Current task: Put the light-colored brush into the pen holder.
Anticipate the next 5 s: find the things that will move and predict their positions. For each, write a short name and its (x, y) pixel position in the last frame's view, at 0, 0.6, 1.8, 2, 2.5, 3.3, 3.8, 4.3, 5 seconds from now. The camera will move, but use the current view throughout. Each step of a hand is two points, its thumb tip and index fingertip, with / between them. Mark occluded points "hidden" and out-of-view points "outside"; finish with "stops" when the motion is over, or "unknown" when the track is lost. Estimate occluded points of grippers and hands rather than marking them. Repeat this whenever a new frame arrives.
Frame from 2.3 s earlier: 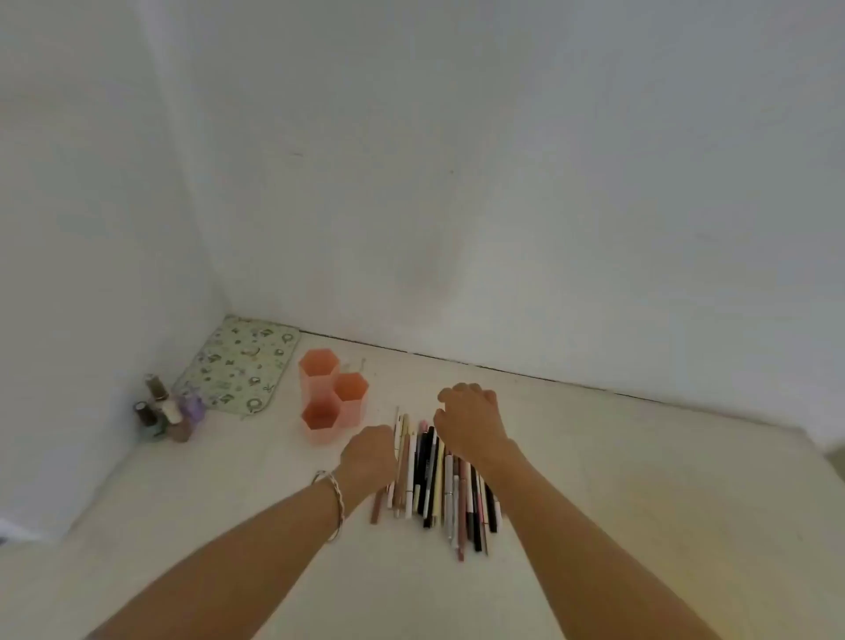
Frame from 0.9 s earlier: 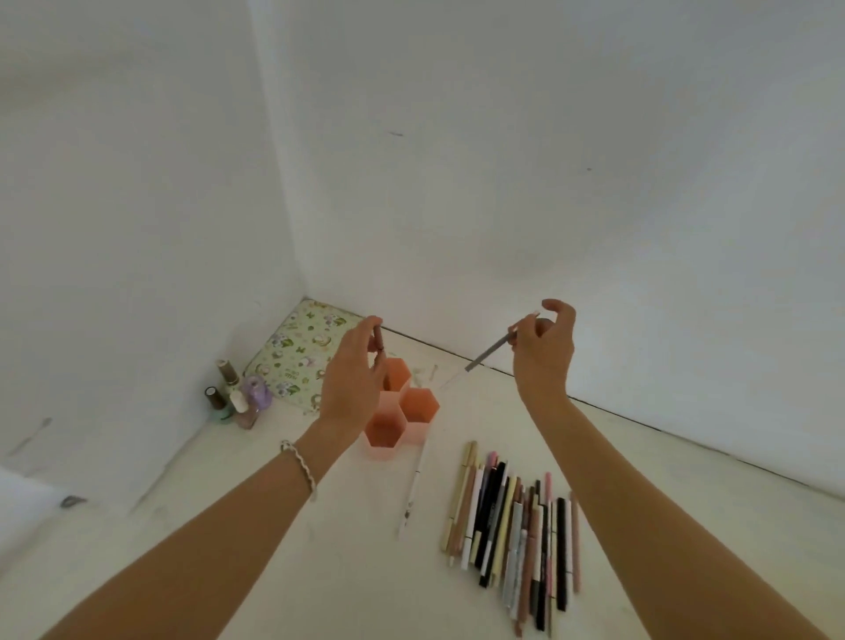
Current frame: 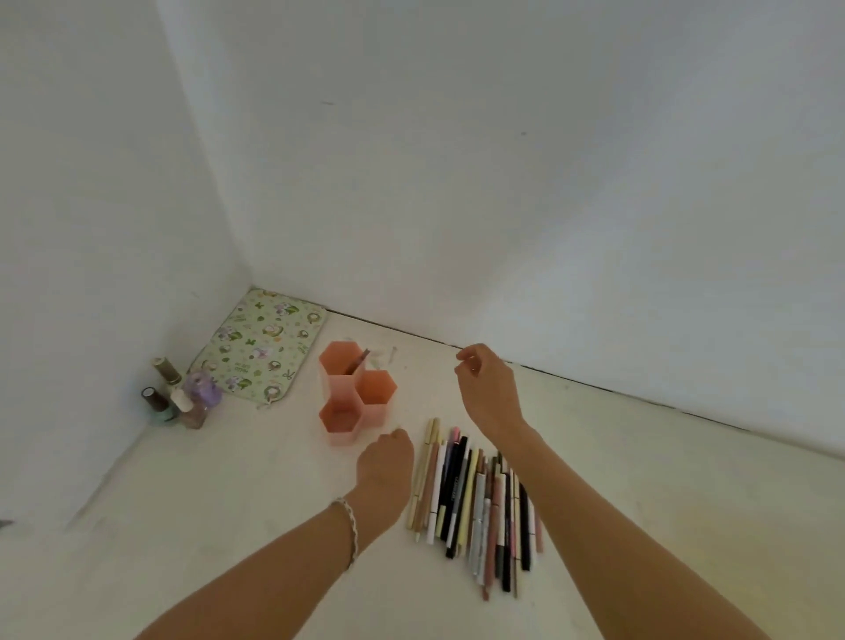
thin white brush: (397, 407) (397, 353) hidden hidden hidden hidden hidden hidden hidden
beige cosmetic pencil: (426, 472) (426, 479) (391, 319) (358, 351) (358, 351) (358, 351) hidden hidden hidden
slim gold cosmetic pencil: (419, 475) (419, 475) (419, 475) (419, 475) (419, 428) (418, 350) (359, 313) (358, 314) (333, 351)
cream cosmetic pencil: hidden hidden (429, 483) (429, 483) (429, 483) (429, 483) (429, 483) (422, 399) (386, 317)
left hand: (393, 453)/(395, 433) (403, 357)/(388, 296) (279, 323)/(290, 298) (308, 332)/(324, 317) (421, 436)/(420, 420) (422, 365)/(412, 301) (364, 315)/(339, 255) (362, 312)/(332, 249) (298, 330)/(302, 302)
right hand: (468, 366)/(457, 359) (445, 427)/(451, 432) (437, 292)/(439, 289) (388, 319)/(387, 320) (469, 362)/(461, 364) (420, 427)/(436, 436) (410, 420)/(419, 423) (415, 413)/(432, 376) (405, 306)/(432, 269)

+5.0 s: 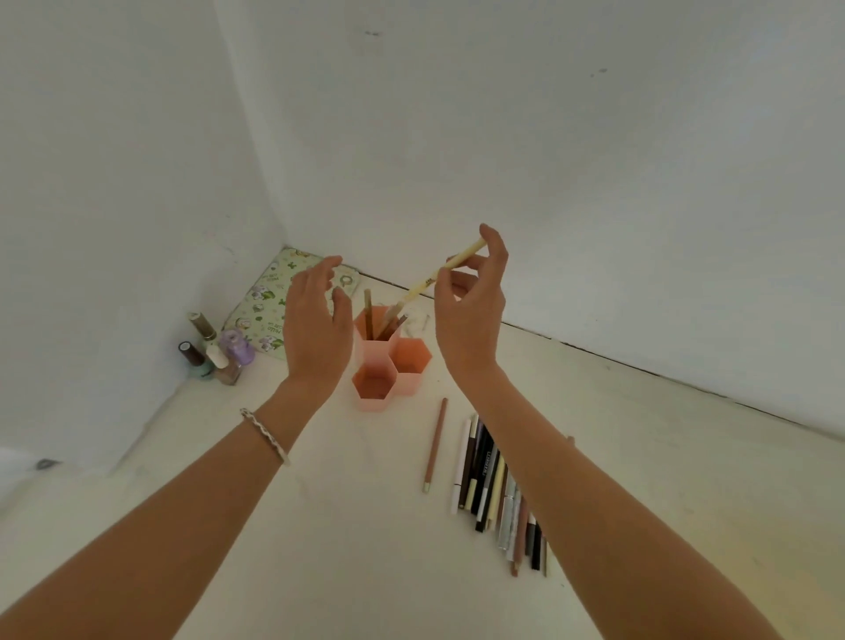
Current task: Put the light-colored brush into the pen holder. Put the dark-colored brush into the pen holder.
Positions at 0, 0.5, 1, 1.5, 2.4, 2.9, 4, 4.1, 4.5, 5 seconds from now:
cream cosmetic pencil: (430, 280) (397, 314) (397, 314) (397, 314) (397, 314) hidden hidden hidden hidden hidden
rose-brown pencil with pale tip: (436, 445) (436, 445) (479, 446) (497, 383) (372, 303) hidden hidden hidden hidden hidden
white cosmetic pencil: (461, 466) (461, 466) (461, 466) (461, 466) (505, 326) (412, 300) hidden hidden hidden hidden
dark brown cosmetic pencil: (467, 465) (467, 465) (467, 465) (467, 465) (467, 465) (467, 465) (460, 471) (457, 454) (468, 362) (452, 372)
left hand: (334, 290)/(339, 261) (422, 337)/(437, 329) (463, 406)/(451, 406) (468, 362)/(465, 340) (350, 266)/(337, 234) (332, 296)/(345, 281) (472, 437)/(464, 410) (472, 419)/(465, 395) (471, 337)/(468, 304) (452, 348)/(452, 316)
right hand: (448, 270)/(481, 231) (469, 313)/(464, 281) (529, 351)/(516, 329) (466, 420)/(466, 408) (515, 306)/(525, 287) (434, 278)/(442, 258) (533, 364)/(521, 356) (532, 366)/(518, 356) (499, 402)/(509, 411) (480, 397)/(480, 412)

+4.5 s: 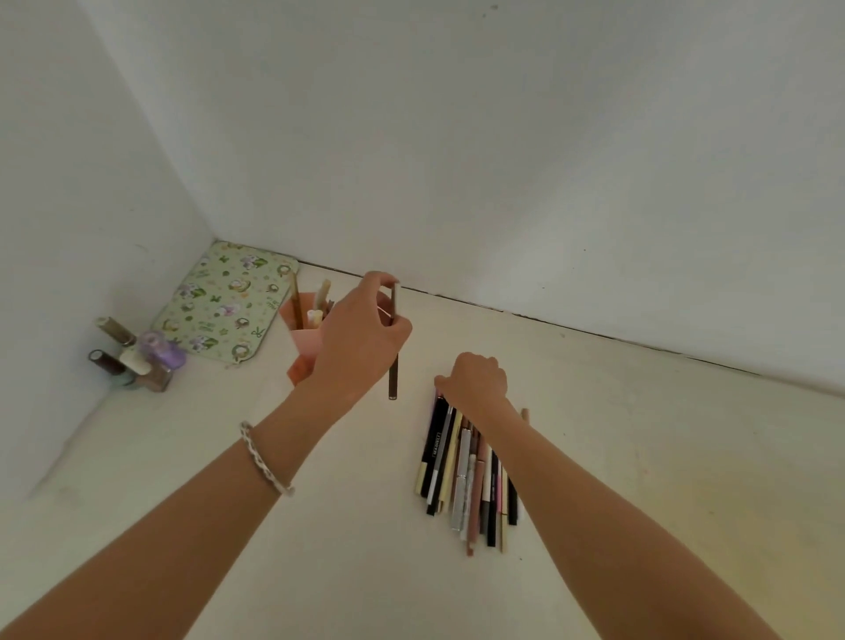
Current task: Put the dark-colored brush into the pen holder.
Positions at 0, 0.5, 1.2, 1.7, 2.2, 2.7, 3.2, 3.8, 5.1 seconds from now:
dark brown cosmetic pencil: (393, 342) (376, 354) (260, 269) hidden hidden hidden hidden hidden hidden
pink and clear brush: hidden (423, 434) (415, 292) (325, 263) (293, 319) stops
black pencil with gold cap: (429, 446) (429, 446) (429, 446) (429, 446) (353, 441) (380, 371) (322, 291) (302, 315) hidden
thin lilac brush: hidden hidden (396, 425) (396, 425) (396, 425) (396, 425) (389, 399) (361, 258) hidden
left hand: (401, 315)/(396, 281) (380, 329)/(378, 295) (262, 253)/(250, 213) (236, 279)/(249, 247) (364, 389)/(360, 382) (385, 364)/(381, 330) (329, 286)/(307, 226) (258, 286)/(268, 281) (425, 415)/(415, 392)
right hand: (449, 381)/(458, 389) (431, 377)/(432, 393) (474, 239)/(477, 233) (372, 225)/(371, 222) (414, 300)/(400, 281) (434, 358)/(425, 346) (405, 356)/(407, 341) (409, 230)/(415, 206) (504, 346)/(488, 334)

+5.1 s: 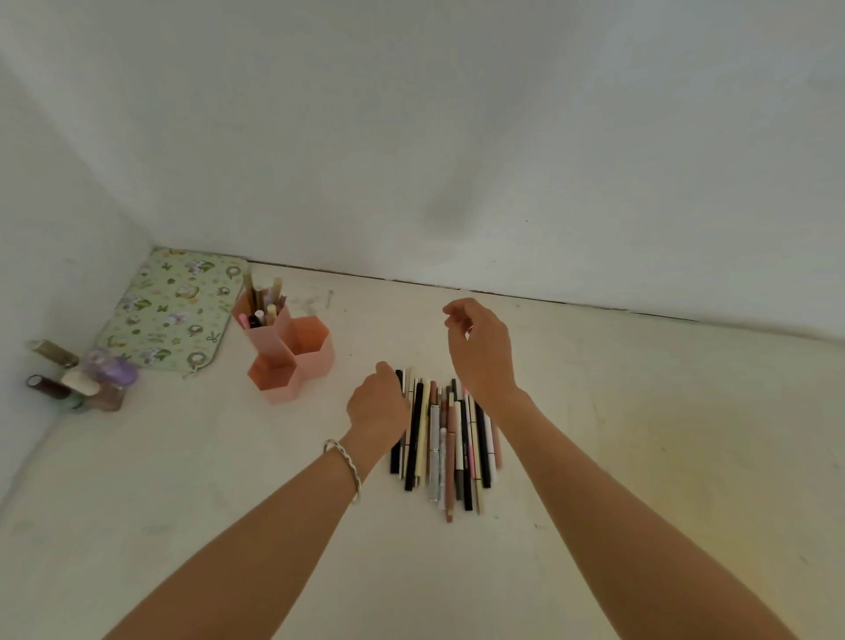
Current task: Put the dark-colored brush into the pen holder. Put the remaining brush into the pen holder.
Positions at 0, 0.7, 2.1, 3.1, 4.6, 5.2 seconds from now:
black cosmetic pencil: (397, 422) (348, 328) (239, 305) (239, 305) hidden hidden
slim gold cosmetic pencil: (411, 425) (404, 430) (262, 255) hidden hidden hidden
slim gray and silver pencil: (404, 428) (404, 428) (404, 428) (390, 430) (198, 250) hidden
pale yellow cosmetic pencil: (422, 435) (422, 435) (422, 435) (422, 435) (359, 260) (247, 264)
left hand: (393, 397)/(382, 377) (347, 310)/(334, 258) (197, 276)/(207, 265) (389, 394)/(379, 367) (210, 251)/(171, 194) (156, 259)/(146, 219)
right hand: (460, 321)/(444, 311) (408, 372)/(416, 381) (333, 193)/(333, 182) (435, 309)/(420, 294) (390, 237)/(385, 233) (291, 226)/(294, 213)

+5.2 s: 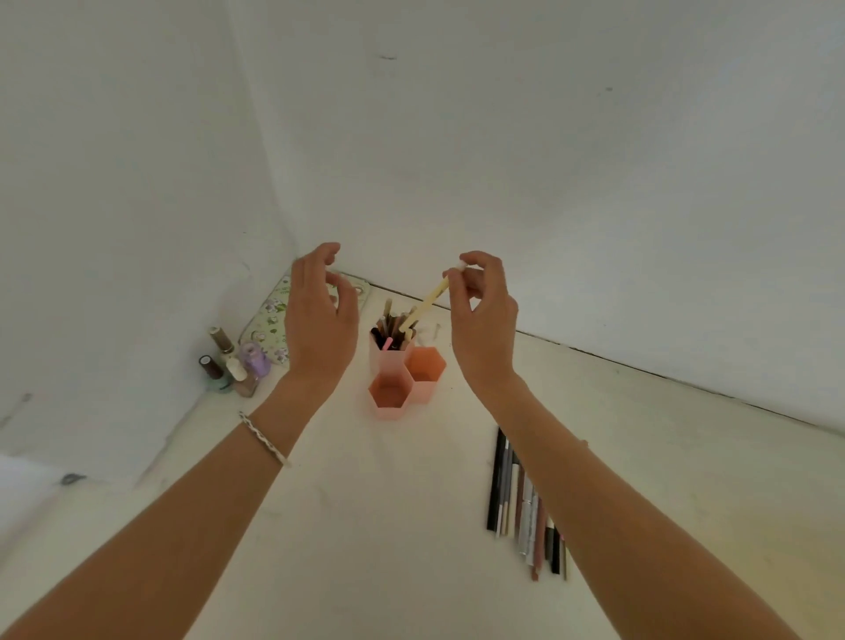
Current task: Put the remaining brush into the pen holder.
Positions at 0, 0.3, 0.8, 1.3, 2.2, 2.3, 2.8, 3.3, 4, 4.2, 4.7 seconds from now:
pale yellow cosmetic pencil: (428, 302) (400, 326) hidden hidden hidden hidden hidden hidden hidden hidden hidden
black cosmetic pencil: (496, 479) (496, 479) (496, 479) (497, 469) (479, 371) (472, 362) (388, 314) (384, 329) hidden hidden hidden
slim gray and silver pencil: (503, 486) (503, 486) (503, 486) (503, 486) (488, 479) (481, 458) (506, 323) (419, 305) hidden hidden hidden
gray pencil with cream cap: hidden hidden hidden (514, 487) (514, 487) (514, 487) (514, 487) (514, 487) (514, 487) (512, 486) (495, 483)
left hand: (337, 281)/(337, 247) (346, 291)/(349, 257) (489, 423)/(489, 406) (499, 443)/(491, 419) (473, 347)/(475, 307) (462, 337)/(465, 299) (380, 297)/(382, 268) (324, 289)/(323, 258) (508, 429)/(507, 417) (508, 450)/(501, 443) (508, 451)/(497, 455)
right hand: (455, 272)/(460, 261) (410, 320)/(406, 319) (540, 350)/(525, 333) (557, 380)/(539, 376) (488, 420)/(498, 434) (485, 407)/(499, 425) (526, 302)/(546, 275) (431, 289)/(441, 270) (586, 356)/(569, 332) (604, 381)/(582, 368) (591, 383)/(568, 377)

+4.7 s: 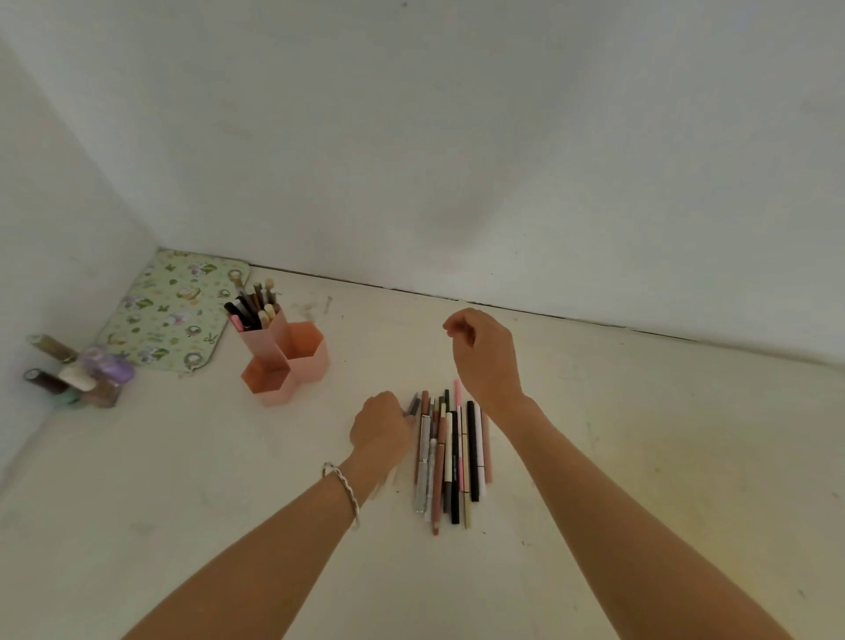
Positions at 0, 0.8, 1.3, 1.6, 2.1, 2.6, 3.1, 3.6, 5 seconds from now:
gray pencil with cream cap: (389, 449) (275, 291) (217, 295) hidden hidden hidden hidden hidden hidden
cream pencil with dark cap: (408, 435) (379, 376) (333, 275) (245, 269) hidden hidden hidden hidden hidden
silver cosmetic pencil: (422, 462) (422, 462) (422, 462) (423, 462) (423, 463) (423, 464) (392, 391) (304, 304) (300, 332)
reddish-brown cosmetic pencil: (421, 435) (421, 435) (421, 435) (421, 435) (421, 435) (421, 435) (421, 435) (375, 405) (317, 290)
left hand: (407, 414)/(399, 421) (273, 261)/(246, 221) (232, 277)/(237, 263) (156, 268)/(158, 235) (251, 310)/(260, 284) (434, 408)/(414, 412) (398, 348)/(396, 349) (291, 264)/(291, 248) (268, 282)/(291, 255)
right hand: (469, 333)/(446, 330) (383, 356)/(390, 370) (367, 262)/(375, 243) (279, 256)/(284, 232) (342, 298)/(323, 262) (491, 345)/(475, 321) (452, 366)/(444, 367) (383, 357)/(391, 375) (374, 260)/(366, 261)

